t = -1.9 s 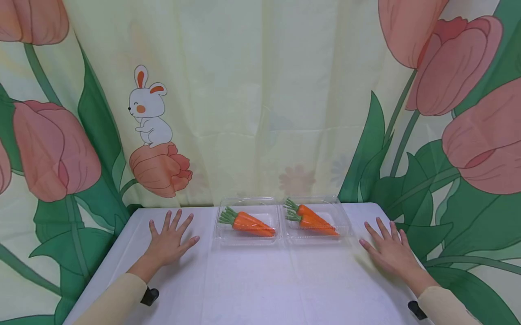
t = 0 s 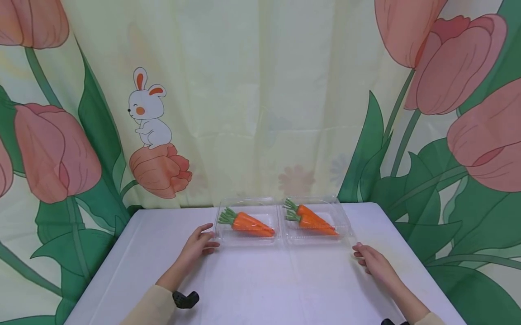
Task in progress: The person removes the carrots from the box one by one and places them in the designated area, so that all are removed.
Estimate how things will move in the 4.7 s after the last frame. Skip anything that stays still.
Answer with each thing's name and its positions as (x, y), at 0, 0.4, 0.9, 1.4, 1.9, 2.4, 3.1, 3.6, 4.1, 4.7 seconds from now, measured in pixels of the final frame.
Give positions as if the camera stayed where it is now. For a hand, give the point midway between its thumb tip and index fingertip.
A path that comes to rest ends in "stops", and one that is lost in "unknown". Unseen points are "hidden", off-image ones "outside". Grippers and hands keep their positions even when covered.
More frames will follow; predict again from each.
clear plastic clamshell box: (248, 224) (248, 224) (248, 224) (247, 230) (252, 236) (256, 236) (263, 240) (266, 244) (268, 248) (268, 251)
orange toy carrot: (248, 226) (248, 226) (248, 226) (247, 232) (251, 240) (256, 242) (263, 243) (265, 247) (267, 251) (266, 255)
orange toy carrot: (251, 221) (251, 221) (251, 221) (250, 227) (254, 233) (258, 235) (265, 237) (268, 240) (269, 244) (268, 247)
left hand: (213, 230) (215, 231) (215, 234) (214, 241) (217, 251) (222, 252) (229, 254) (230, 259) (233, 264) (232, 268)
right hand: (360, 246) (355, 251) (352, 249) (349, 252) (342, 257) (317, 258) (306, 254) (308, 256) (311, 260) (310, 268)

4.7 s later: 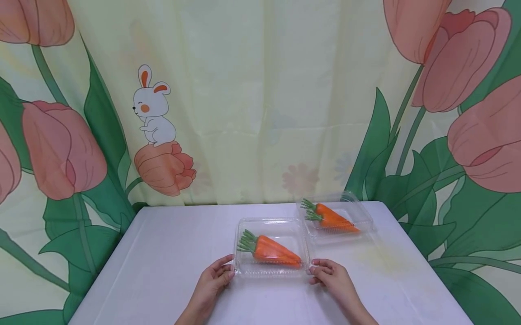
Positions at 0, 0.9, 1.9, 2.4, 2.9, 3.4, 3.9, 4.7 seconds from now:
left hand: (236, 266) (236, 268) (237, 270) (238, 272) (236, 268) (236, 250) (238, 251) (239, 254)
right hand: (315, 267) (316, 269) (316, 269) (316, 268) (317, 268) (317, 268) (316, 267) (319, 254)

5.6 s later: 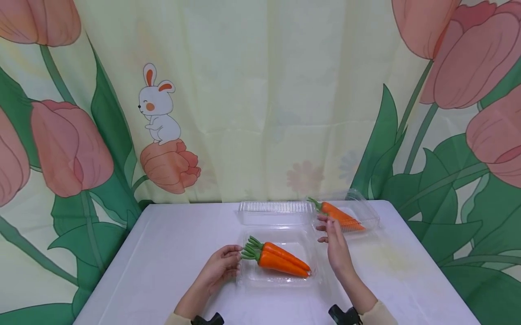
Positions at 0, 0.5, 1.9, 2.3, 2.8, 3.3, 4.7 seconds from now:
right hand: (326, 219) (320, 205) (298, 222) (293, 228) (280, 244) (273, 260) (266, 271)

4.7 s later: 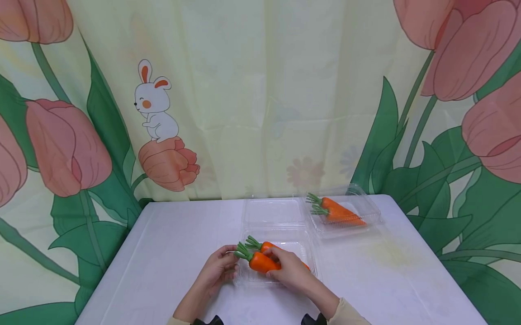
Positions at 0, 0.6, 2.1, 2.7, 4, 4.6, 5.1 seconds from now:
orange toy carrot: (270, 265) (270, 259) (290, 241) (309, 248) (342, 281) (342, 276) (343, 275)
right hand: (267, 268) (269, 260) (295, 234) (312, 242) (344, 275) (346, 271) (351, 265)

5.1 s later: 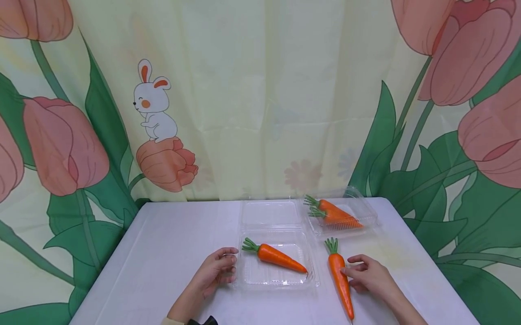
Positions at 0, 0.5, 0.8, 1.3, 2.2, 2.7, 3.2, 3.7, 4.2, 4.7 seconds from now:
right hand: (348, 267) (351, 258) (347, 256) (324, 249) (288, 251) (278, 260) (275, 263) (277, 267) (277, 267) (277, 261)

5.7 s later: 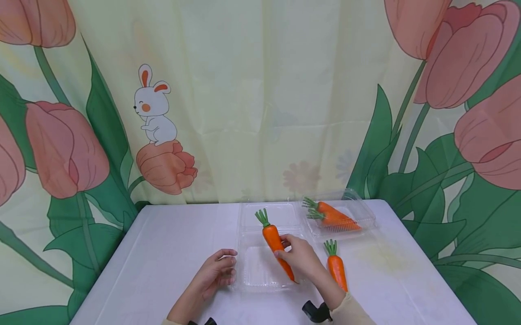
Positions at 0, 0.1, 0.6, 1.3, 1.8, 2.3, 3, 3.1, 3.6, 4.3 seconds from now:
clear plastic clamshell box: (274, 251) (274, 251) (274, 251) (274, 251) (274, 251) (274, 251) (274, 251) (271, 251) (268, 252) (247, 252)
orange toy carrot: (275, 246) (277, 245) (282, 246) (304, 256) (330, 263) (355, 272) (357, 279) stops
left hand: (238, 257) (238, 257) (239, 258) (238, 257) (238, 258) (238, 257) (237, 257) (237, 257) (232, 258) (211, 260)
right hand: (279, 249) (279, 248) (285, 249) (308, 257) (334, 265) (359, 275) (364, 282) (363, 281) (367, 278) (379, 269)

